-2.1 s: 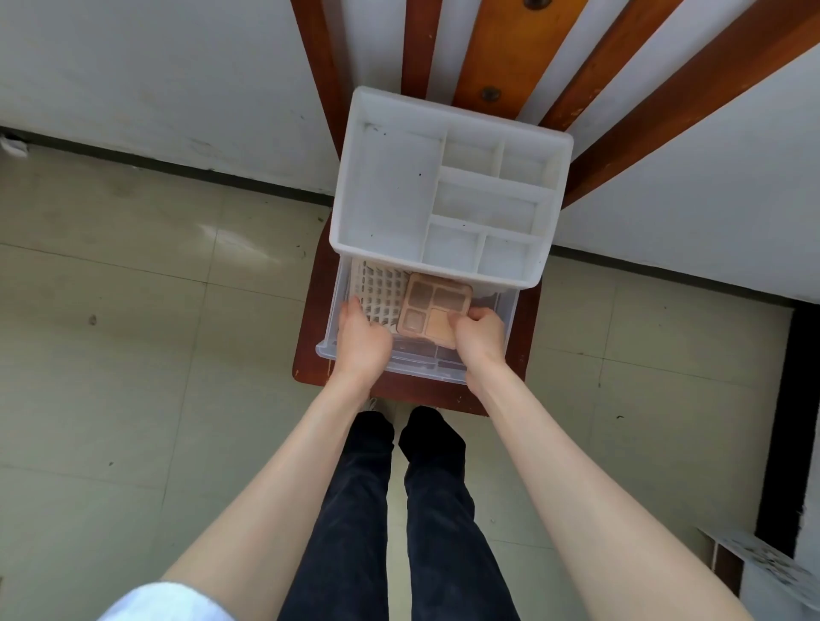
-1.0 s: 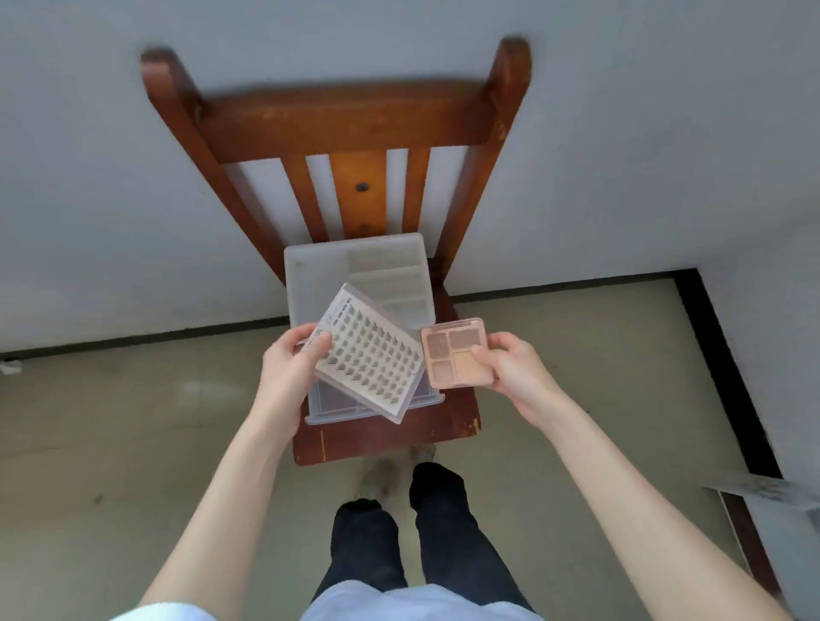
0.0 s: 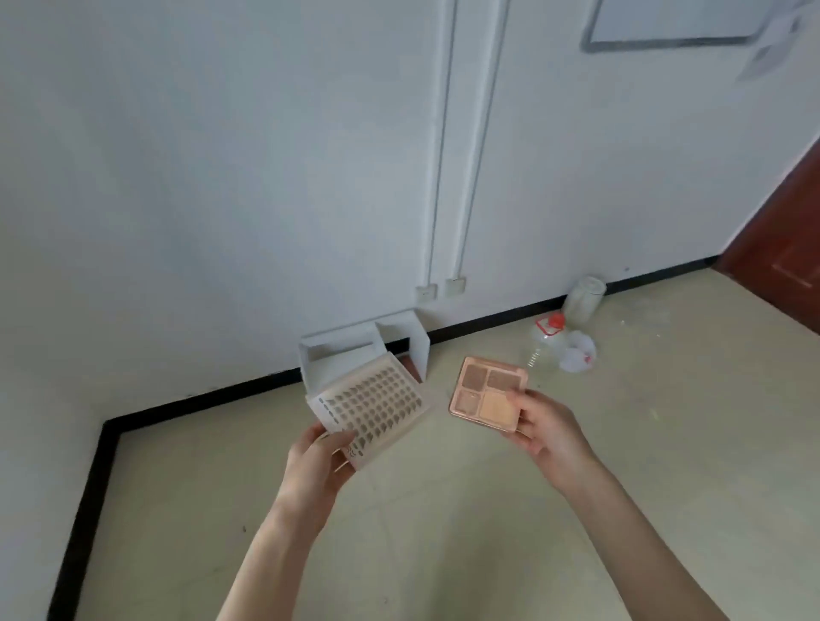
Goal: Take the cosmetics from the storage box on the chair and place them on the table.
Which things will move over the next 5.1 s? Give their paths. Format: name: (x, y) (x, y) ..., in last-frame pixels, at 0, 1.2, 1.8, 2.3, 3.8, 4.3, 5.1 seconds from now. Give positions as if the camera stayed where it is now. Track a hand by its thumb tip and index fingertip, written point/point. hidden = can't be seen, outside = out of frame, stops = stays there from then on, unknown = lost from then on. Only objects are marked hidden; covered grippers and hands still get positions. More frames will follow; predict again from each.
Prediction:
clear false eyelash case: (369, 408) outside outside outside outside outside outside
peach four-pan palette: (488, 393) outside outside outside outside outside outside
left hand: (353, 437)/(354, 422) (815, 273)/(819, 271) outside outside outside outside outside
right hand: (506, 395)/(497, 391) outside outside outside outside outside outside

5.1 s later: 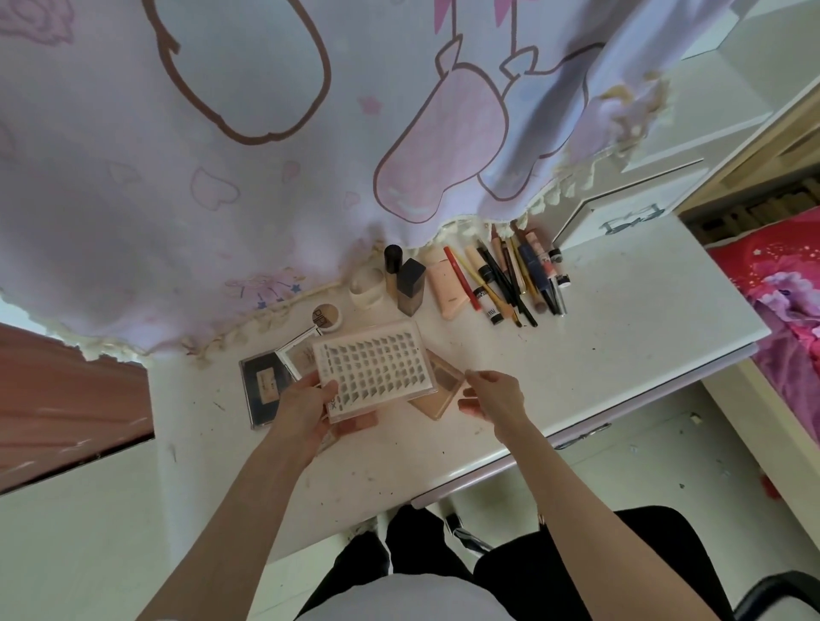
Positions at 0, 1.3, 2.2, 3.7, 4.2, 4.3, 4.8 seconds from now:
clear false eyelash case: (374, 370) (637, 280) (596, 442) hidden hidden hidden hidden
left hand: (338, 387)/(342, 367) (503, 387)/(522, 358) (62, 467)/(41, 379) unknown
right hand: (464, 374)/(465, 377) (640, 299)/(625, 310) (145, 348)/(155, 264) unknown

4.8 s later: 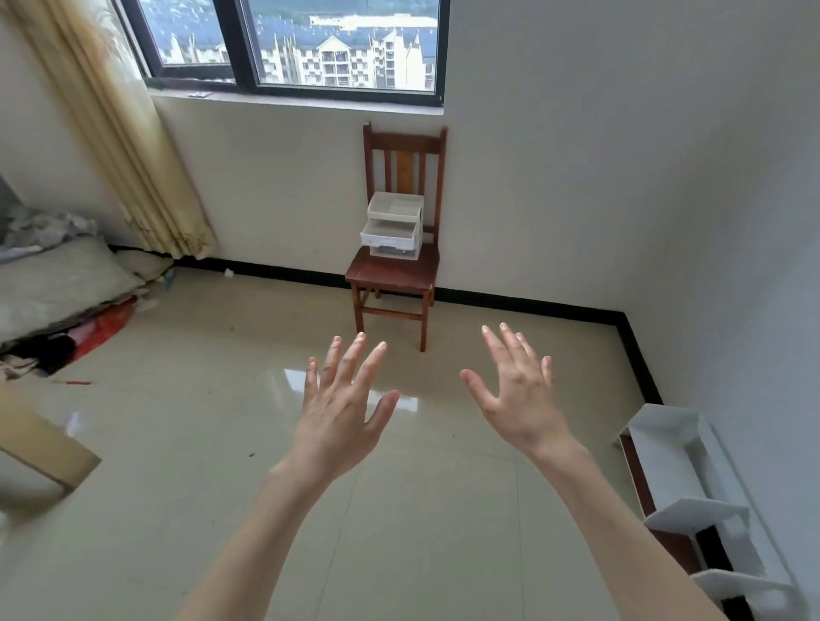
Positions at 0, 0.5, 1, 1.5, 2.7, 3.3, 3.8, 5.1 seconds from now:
left hand: (393, 392)/(380, 337) (347, 242)/(339, 223) (351, 198)/(347, 180) (369, 180)/(365, 168) (369, 224)/(366, 224) (364, 213)/(370, 222) (377, 230)/(384, 244) (375, 238)/(387, 251)
right hand: (462, 369)/(484, 321) (392, 240)/(405, 216) (384, 189)/(395, 174) (395, 171)/(401, 161) (407, 234)/(415, 235) (418, 225)/(418, 229) (421, 224)/(419, 231) (412, 218)/(417, 221)

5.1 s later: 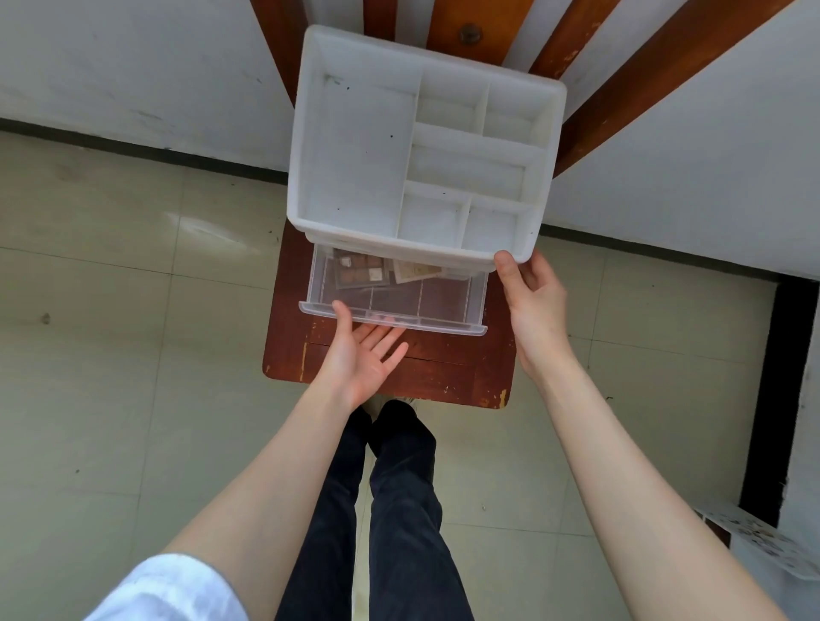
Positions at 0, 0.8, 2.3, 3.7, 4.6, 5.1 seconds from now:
clear plastic drawer: (395, 297) (389, 307) (389, 307) (389, 307) (397, 270) (393, 273)
nine-pan eyeshadow palette: (360, 270) (357, 276) (344, 309) (309, 331) (283, 267) (330, 316)
pale translucent makeup palette: (416, 271) (416, 271) (374, 327) (340, 334) (313, 264) (360, 346)
small pink square palette: hidden hidden (428, 275) (398, 305) (496, 293) (535, 363)
left hand: (341, 298)/(384, 316) (336, 287)/(341, 271) (326, 311)/(330, 311) (295, 337)/(307, 317) (292, 279)/(301, 253) (323, 326)/(344, 318)
right hand: (495, 255)/(505, 238) (445, 306)/(446, 291) (392, 332)/(385, 324) (404, 293)/(419, 304) (490, 305)/(470, 281) (540, 355)/(530, 344)

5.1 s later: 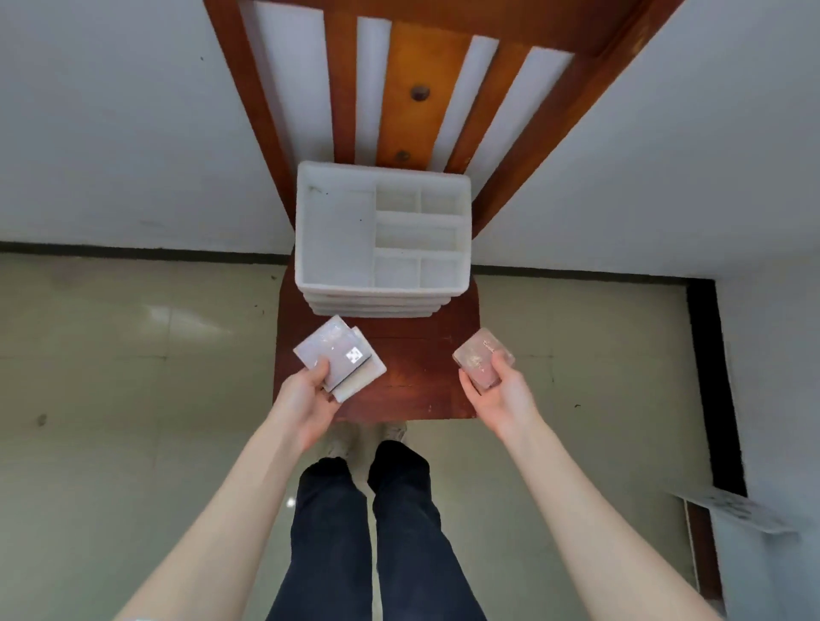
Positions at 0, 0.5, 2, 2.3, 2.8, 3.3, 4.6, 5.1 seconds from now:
nine-pan eyeshadow palette: (332, 352) (585, 427) hidden hidden hidden hidden hidden hidden
pale translucent makeup palette: (357, 371) (595, 508) hidden hidden hidden hidden hidden hidden
small pink square palette: (483, 357) outside hidden hidden hidden hidden hidden hidden
left hand: (330, 358)/(344, 350) (673, 499)/(610, 462) unknown
right hand: (488, 354)/(480, 347) outside unknown

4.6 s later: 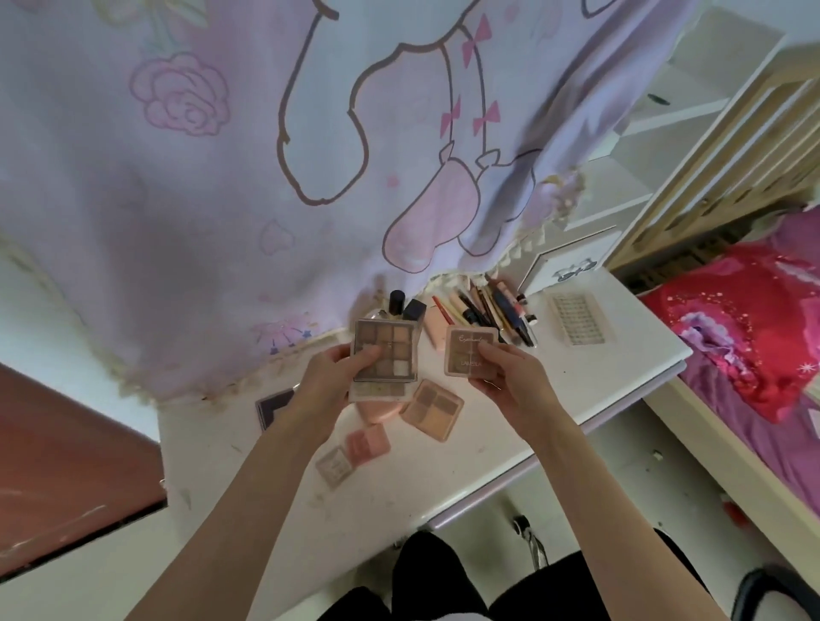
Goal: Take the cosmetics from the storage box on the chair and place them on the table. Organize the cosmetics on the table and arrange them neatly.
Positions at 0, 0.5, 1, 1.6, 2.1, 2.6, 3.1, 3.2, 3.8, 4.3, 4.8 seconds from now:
nine-pan eyeshadow palette: (386, 351) (484, 330) (479, 343) (423, 404) (279, 505) (229, 519) (231, 522) (222, 539) stops
pale translucent makeup palette: (381, 385) (478, 358) (486, 366) (434, 429) (306, 515) (297, 491) stops
small pink square palette: (470, 352) (546, 319) (541, 325) (477, 380) (365, 447) (334, 439) (332, 456) (333, 455) stops
dark rectangular compact with label: (275, 410) (275, 410) (275, 410) (275, 410) (275, 410) (275, 410) (275, 410) (275, 410) (283, 411) (288, 418) (378, 387)
left hand: (378, 350)/(381, 350) (481, 316)/(472, 320) (481, 331)/(470, 335) (432, 411)/(427, 408) (283, 526)/(288, 521) (223, 538)/(250, 547) (246, 515)/(211, 522) (266, 484)/(238, 476) (303, 417)/(271, 414) (311, 436)/(280, 421) (398, 429)/(383, 407)
right hand: (476, 347)/(471, 342) (552, 313)/(544, 312) (545, 319)/(541, 320) (484, 374)/(474, 370) (377, 444)/(369, 438) (342, 424)/(340, 420) (348, 463)/(339, 456) (347, 464)/(331, 444) (342, 436)/(336, 430) (350, 429)/(332, 416) (383, 398)/(367, 405)

